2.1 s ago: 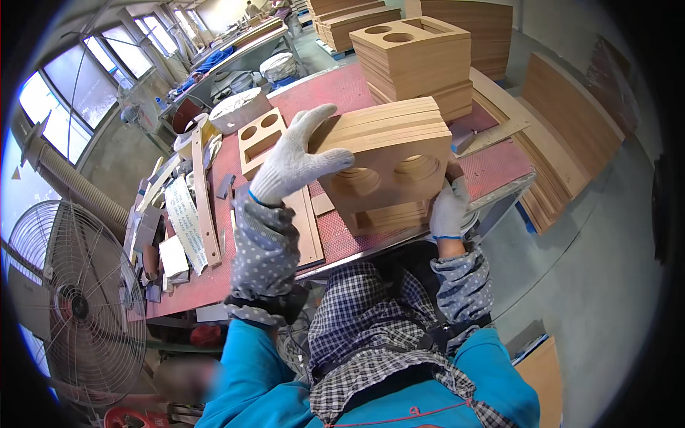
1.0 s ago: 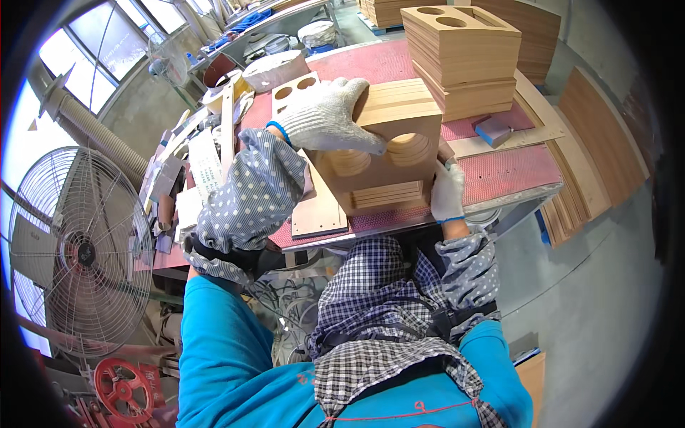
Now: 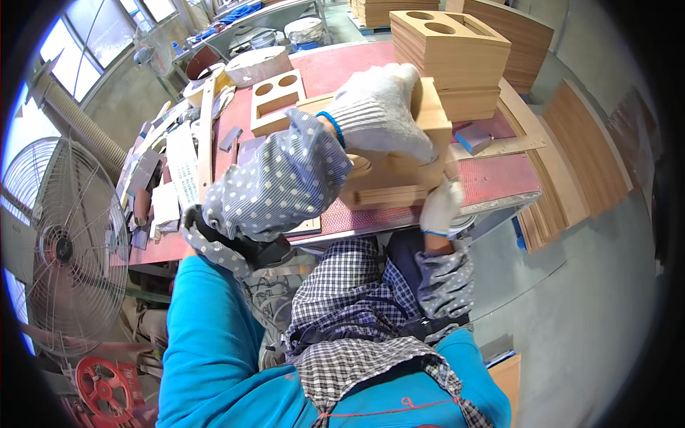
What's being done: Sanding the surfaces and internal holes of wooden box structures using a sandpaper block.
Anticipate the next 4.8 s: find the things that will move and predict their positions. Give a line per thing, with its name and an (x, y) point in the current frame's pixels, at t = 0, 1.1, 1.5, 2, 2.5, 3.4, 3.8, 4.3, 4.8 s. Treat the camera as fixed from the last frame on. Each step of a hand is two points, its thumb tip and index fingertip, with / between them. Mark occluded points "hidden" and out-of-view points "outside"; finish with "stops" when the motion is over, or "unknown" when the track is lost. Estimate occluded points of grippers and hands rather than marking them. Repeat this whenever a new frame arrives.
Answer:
thick bundle of wooden panels with cutouts: (383, 148) (397, 166) (379, 166) (381, 170) (383, 174) (377, 169) (378, 171) (396, 173) (408, 170)
left hand: (419, 149)/(400, 98) (351, 191)/(328, 135) (331, 195)/(305, 140) (338, 203)/(330, 177) (337, 203)/(329, 178) (324, 197)/(320, 183) (298, 171)/(300, 157) (282, 182)/(313, 161) (283, 169)/(324, 155)
right hand: (438, 172)/(440, 156) (470, 167)/(462, 161) (459, 168)/(448, 162) (457, 165)/(449, 161) (463, 168)/(453, 164) (460, 166)/(450, 159) (459, 169)/(450, 164) (478, 178)/(477, 169) (493, 168)/(491, 163)

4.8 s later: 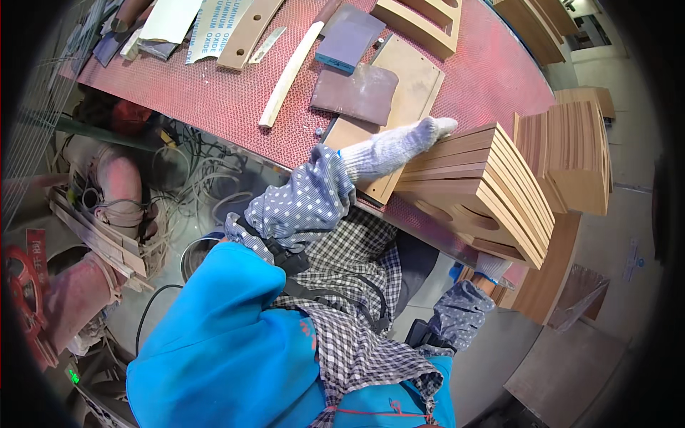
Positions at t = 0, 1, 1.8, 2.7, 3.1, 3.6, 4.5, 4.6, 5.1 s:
thick bundle of wooden panels with cutouts: (476, 193) (481, 191) (495, 214) (488, 212) (484, 209) (490, 214) hidden hidden hidden
folded brown sandpaper: hidden hidden (507, 231) (437, 189) (428, 161) (432, 157) (436, 174) stops
left hand: (432, 122)/(450, 126) (485, 218)/(514, 154) (502, 214)/(524, 167) (504, 202)/(523, 150) (504, 195)/(532, 148) (511, 206)/(538, 160) unknown
right hand: (509, 239)/(509, 229) (507, 228)/(503, 212) (507, 216)/(509, 208) (412, 209)/(435, 197) (403, 168)/(426, 157) (412, 166)/(426, 155) (422, 186)/(433, 172) (417, 181)/(426, 172) (421, 173)/(418, 178)

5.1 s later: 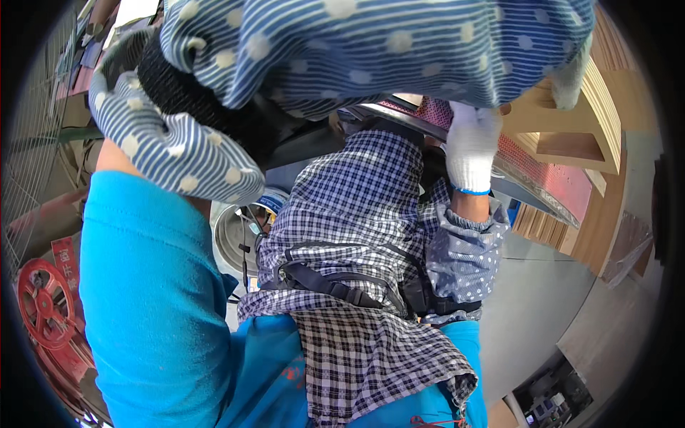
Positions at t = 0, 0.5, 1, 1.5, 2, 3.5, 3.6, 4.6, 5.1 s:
thick bundle of wooden panels with cutouts: hidden hidden hidden hidden (544, 112) (540, 110) (541, 110) (552, 113) (557, 119)
folded brown sandpaper: (467, 91) (465, 97) (464, 103) (462, 98) (450, 94) (488, 127) (491, 144) (496, 67) (493, 60)
right hand: (451, 89)/(448, 99) (467, 106)/(470, 109) (470, 96)/(471, 90) (445, 112)/(447, 93) (431, 111)/(433, 95) (469, 154)/(479, 119) (476, 164)/(493, 126) (452, 86)/(455, 88) (464, 83)/(468, 75)

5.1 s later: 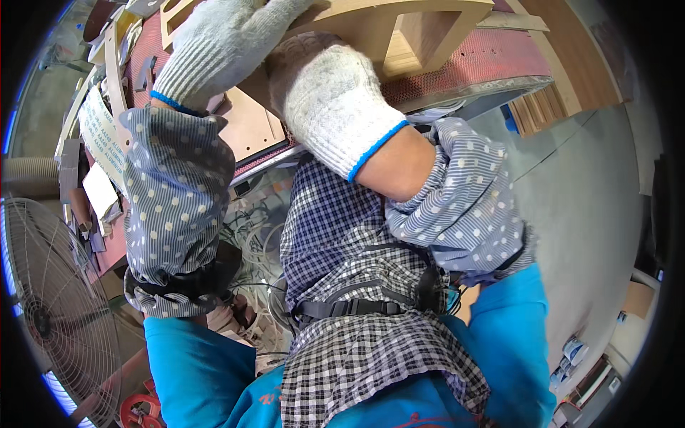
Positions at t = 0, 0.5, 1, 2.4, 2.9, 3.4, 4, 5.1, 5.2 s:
thick bundle of wooden panels with cutouts: (369, 32) (373, 33) (362, 36) (355, 19) (360, 23) (351, 25) (363, 34) (353, 30) (349, 33)
folded brown sandpaper: (294, 48) (295, 50) hidden (282, 50) (379, 101) (494, 56) (484, 66) stops
left hand: (307, 5)/outside (294, 13)/outside (261, 22)/outside outside outside (308, 44)/outside (313, 74)/(286, 5) (259, 91)/(244, 5) (262, 98)/(241, 4)
right hand: (291, 93)/(291, 80) (283, 72)/(276, 51) (269, 80)/(276, 80) (286, 96)/(285, 88) (403, 117)/(386, 79) (488, 71)/(498, 46) (467, 75)/(470, 57) stops

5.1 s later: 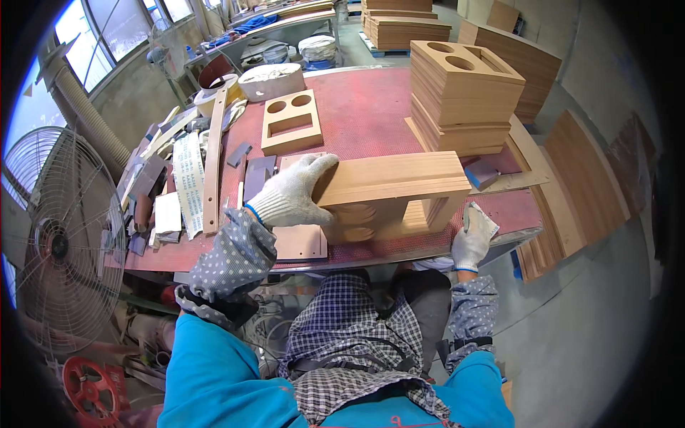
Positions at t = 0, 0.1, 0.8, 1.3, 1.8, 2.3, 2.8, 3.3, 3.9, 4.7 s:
thick bundle of wooden panels with cutouts: (387, 195) (385, 195) (405, 184) (368, 123) (360, 130) (358, 142) (366, 132) stops
folded brown sandpaper: (481, 219) (481, 219) (482, 222) (479, 223) (481, 227) (481, 229) (483, 232) (434, 157) (424, 169) (458, 172)
left hand: (327, 216)/(333, 158) (326, 221)/(332, 156) (371, 200)/(350, 152) (354, 116)/(358, 74) (362, 87)/(365, 78) (362, 95)/(359, 96) (352, 131)/(338, 107) (348, 157)/(341, 164) (345, 162)/(338, 169) (285, 134)/(259, 137)
right hand: (467, 222)/(470, 210) (467, 223)/(469, 209) (468, 229)/(472, 211) (463, 226)/(469, 213) (470, 235)/(473, 222) (472, 240)/(476, 226) (475, 240)/(479, 225) (433, 169)/(439, 149) (409, 172)/(410, 162) (455, 187)/(460, 170)

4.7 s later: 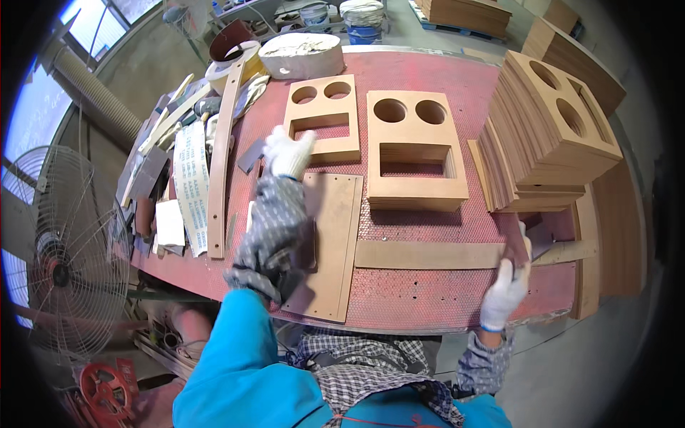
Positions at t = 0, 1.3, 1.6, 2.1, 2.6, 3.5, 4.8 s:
thin bundle of wooden panels with cutouts: (322, 120) (347, 110) (393, 118) (392, 122) (406, 132) (426, 157) (426, 157)
folded brown sandpaper: (516, 242) (514, 271) (514, 267) (513, 266) (489, 253) (531, 280) (538, 268)
left hand: (312, 135)/(279, 132) (312, 126)/(311, 122) (367, 136)/(361, 137) (371, 136)/(358, 142) (418, 195)/(412, 152) (507, 161)/(500, 100) (544, 152)/(538, 118)
right hand: (507, 261)/(519, 238) (501, 275)/(514, 260) (499, 272)/(514, 257) (498, 271)/(512, 257) (480, 262)/(495, 239) (512, 280)/(533, 263) (526, 271)/(539, 258)

